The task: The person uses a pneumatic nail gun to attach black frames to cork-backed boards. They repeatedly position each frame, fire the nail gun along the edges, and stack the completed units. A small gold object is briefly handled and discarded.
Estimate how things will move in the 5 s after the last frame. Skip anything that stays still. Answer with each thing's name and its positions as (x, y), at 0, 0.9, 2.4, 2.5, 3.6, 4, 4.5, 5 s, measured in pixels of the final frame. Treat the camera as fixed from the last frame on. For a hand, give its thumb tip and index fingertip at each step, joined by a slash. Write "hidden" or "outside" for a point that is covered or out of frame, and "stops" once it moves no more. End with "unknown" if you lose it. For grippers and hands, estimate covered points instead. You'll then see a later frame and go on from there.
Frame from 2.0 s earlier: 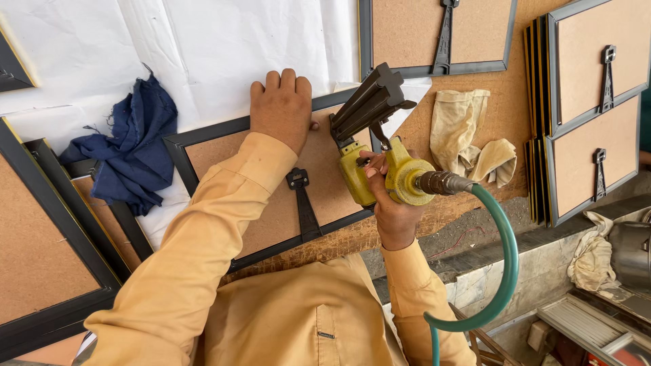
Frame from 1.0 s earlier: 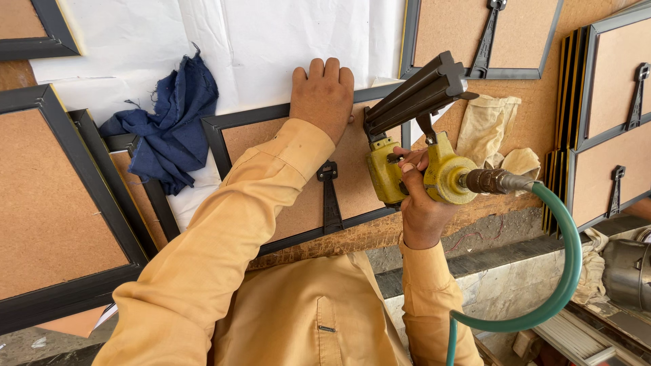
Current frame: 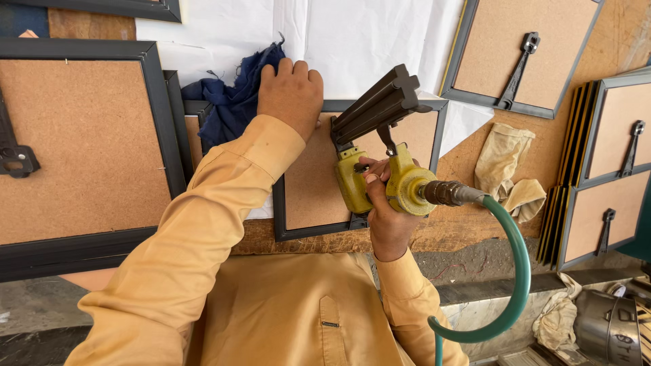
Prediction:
yellow pneumatic nail gun: (378, 163) (350, 206) (566, 321) (573, 308) (534, 221) (519, 187) (518, 172) (439, 183)
black picture frame with stand: (351, 168) (351, 168) (436, 141) (397, 97) (383, 163) (373, 177) stops
left hand: (314, 118)/(306, 89) (297, 186)/(272, 188) (406, 123)/(406, 96) (351, 161)/(348, 119) (356, 87)/(351, 66) (378, 120)/(394, 105) (402, 136)/(395, 111) (330, 136)/(318, 105)
right hand: (370, 175)/(387, 174) (351, 208)/(358, 198) (520, 325)/(538, 329) (535, 316)/(550, 322) (482, 227)/(503, 231) (472, 190)/(492, 194) (473, 182)/(493, 182) (403, 197)/(421, 197)

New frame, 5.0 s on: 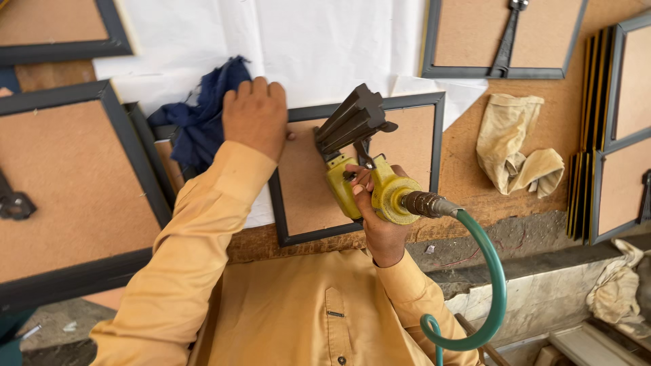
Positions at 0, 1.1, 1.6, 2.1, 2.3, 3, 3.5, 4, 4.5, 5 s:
yellow pneumatic nail gun: (363, 168) (337, 207) (303, 220) (472, 180) (494, 186) (496, 210) stops
gold foil candy wrapper: hidden hidden hidden (235, 214) (263, 221) (376, 257) (384, 261) (403, 269) stops
left hand: (291, 132)/(272, 101) (273, 194)/(247, 196) (259, 194)/(247, 189) (260, 210)/(237, 200) (270, 226)/(270, 215) (381, 265)/(375, 247) (370, 257)/(362, 265) (389, 253)/(376, 259) (401, 276)/(394, 268) (403, 274)/(400, 258)
right hand: (357, 186)/(372, 185) (339, 219)/(349, 214) (315, 232)/(319, 217) (485, 198)/(497, 194) (530, 198)/(519, 192) (403, 258)/(403, 243) (403, 258)/(402, 262) (410, 295)/(421, 259) (412, 276)/(401, 277) (423, 275)/(423, 274)

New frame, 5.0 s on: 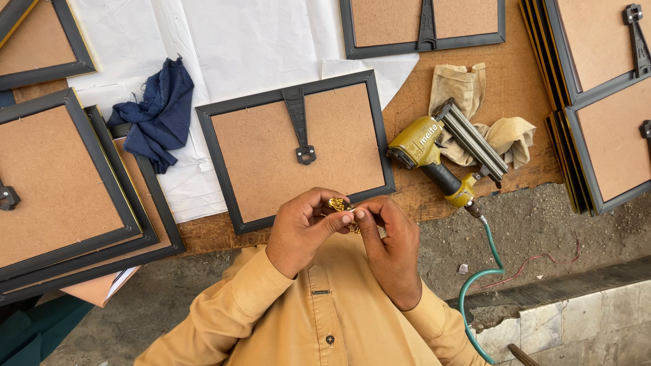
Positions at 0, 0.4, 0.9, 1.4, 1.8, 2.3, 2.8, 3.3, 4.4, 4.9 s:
yellow pneumatic nail gun: (440, 149) (440, 149) (440, 149) (440, 149) (440, 149) (440, 149) (440, 149) (440, 149) (440, 149) (452, 161)
black picture frame with stand: (297, 150) (297, 150) (297, 150) (297, 150) (297, 150) (297, 150) (297, 150) (310, 150) (51, 125) outside
gold foil candy wrapper: (342, 208) (354, 215) (340, 201) (341, 202) (343, 205) (259, 241) hidden hidden hidden hidden
caramel-coloured candy: hidden (348, 224) (339, 212) (344, 215) (428, 318) hidden hidden hidden hidden hidden
left hand: (346, 215)/(348, 204) (344, 222)/(350, 213) (339, 216)/(332, 169) (338, 220)/(348, 202) (319, 216)/(338, 199) (239, 253)/(248, 238) unknown
right hand: (359, 209)/(362, 211) (368, 198)/(356, 206) (347, 240)/(358, 228) (354, 223)/(357, 210) (423, 285)/(431, 287) outside (440, 205)/(421, 200) (373, 170)/(387, 154) (471, 189)/(435, 175) (479, 187)/(458, 175)

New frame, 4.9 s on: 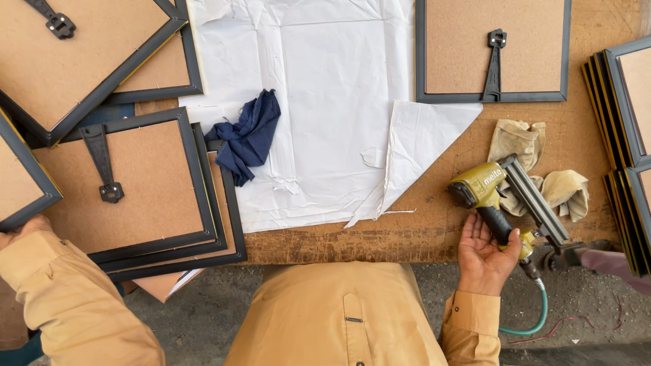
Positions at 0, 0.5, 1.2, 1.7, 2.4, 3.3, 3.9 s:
yellow pneumatic nail gun: (500, 198) (568, 212) outside outside (576, 242) (548, 206) (469, 118)
black picture frame with stand: (12, 175) (87, 162) stops
black picture frame with stand: (492, 43) (492, 43) (543, 40) (555, 43) (361, 165) (367, 169) (364, 173)
left hand: outside (104, 162)/(97, 155) (459, 52)/(432, 48) (468, 76)/(463, 57) (312, 209)/(309, 193) (403, 189)/(420, 171) (407, 143)/(401, 117)
right hand: (522, 231)/(500, 218) (552, 250)/(550, 244) (550, 289)/(556, 292) (562, 301)/(565, 307) (512, 285)/(539, 291) (507, 264)/(530, 265) (462, 174)/(477, 165)

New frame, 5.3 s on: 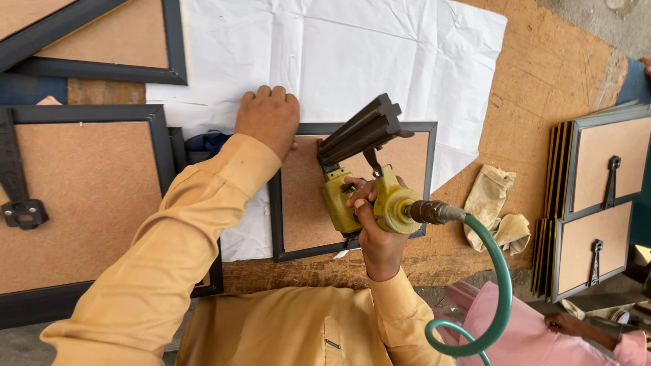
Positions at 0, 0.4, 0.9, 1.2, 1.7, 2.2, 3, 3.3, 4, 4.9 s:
yellow pneumatic nail gun: (364, 181) (356, 172) (338, 209) (335, 209) (333, 207) (385, 222) (437, 280) (523, 315) (471, 203) (465, 185)
black picture frame with stand: (351, 190) (351, 190) (351, 190) (351, 190) (351, 190) (351, 190) (367, 187) (393, 111) (380, 175) (380, 175)
left hand: (294, 145)/(287, 113) (292, 141)/(286, 112) (295, 206)/(273, 210) (290, 207)/(271, 204) (284, 201)/(272, 199) (304, 190)/(283, 192) (393, 158)/(390, 137) (341, 159)/(339, 121) (404, 172)/(398, 166) (397, 99)/(386, 98)
right hand: (359, 204)/(375, 196) (351, 194)/(363, 185) (344, 224)/(345, 212) (343, 229)/(346, 215) (348, 237)/(344, 211) (387, 236)/(391, 224) (433, 295)/(451, 289) (510, 332)/(527, 333) (459, 215)/(478, 212) (453, 201)/(473, 197)

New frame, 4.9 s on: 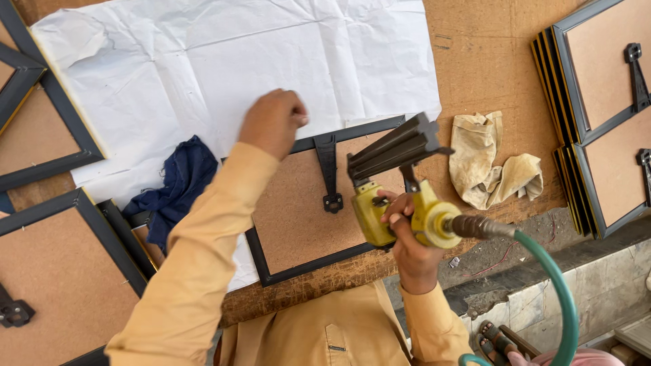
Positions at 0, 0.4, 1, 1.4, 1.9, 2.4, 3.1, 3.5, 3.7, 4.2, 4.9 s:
yellow pneumatic nail gun: (399, 193) (322, 198) (314, 194) (304, 225) (285, 230) (369, 239) (437, 257) (419, 279) (433, 279) (509, 193) (500, 209)
black picture frame with stand: (325, 198) (325, 198) (325, 198) (325, 198) (325, 198) (325, 198) outside outside (19, 188) hidden hidden
left hand: (313, 118)/(304, 121) (268, 171)/(249, 144) (269, 168)/(250, 143) (261, 223)/(236, 233) (273, 225)/(250, 229) (282, 237)/(253, 237) (113, 279)/(104, 265) (107, 275)/(123, 250) (221, 262)/(236, 274) (563, 147)/(558, 154) (579, 116)/(551, 126)
right hand: (393, 213)/(408, 207) (320, 220)/(330, 214) (314, 214)/(320, 204) (314, 239)/(310, 229) (304, 251)/(300, 235) (375, 260)/(381, 254) (445, 286)/(461, 287) (422, 306)/(436, 299) (432, 300)/(449, 299) (531, 214)/(515, 202) (497, 215)/(476, 201)

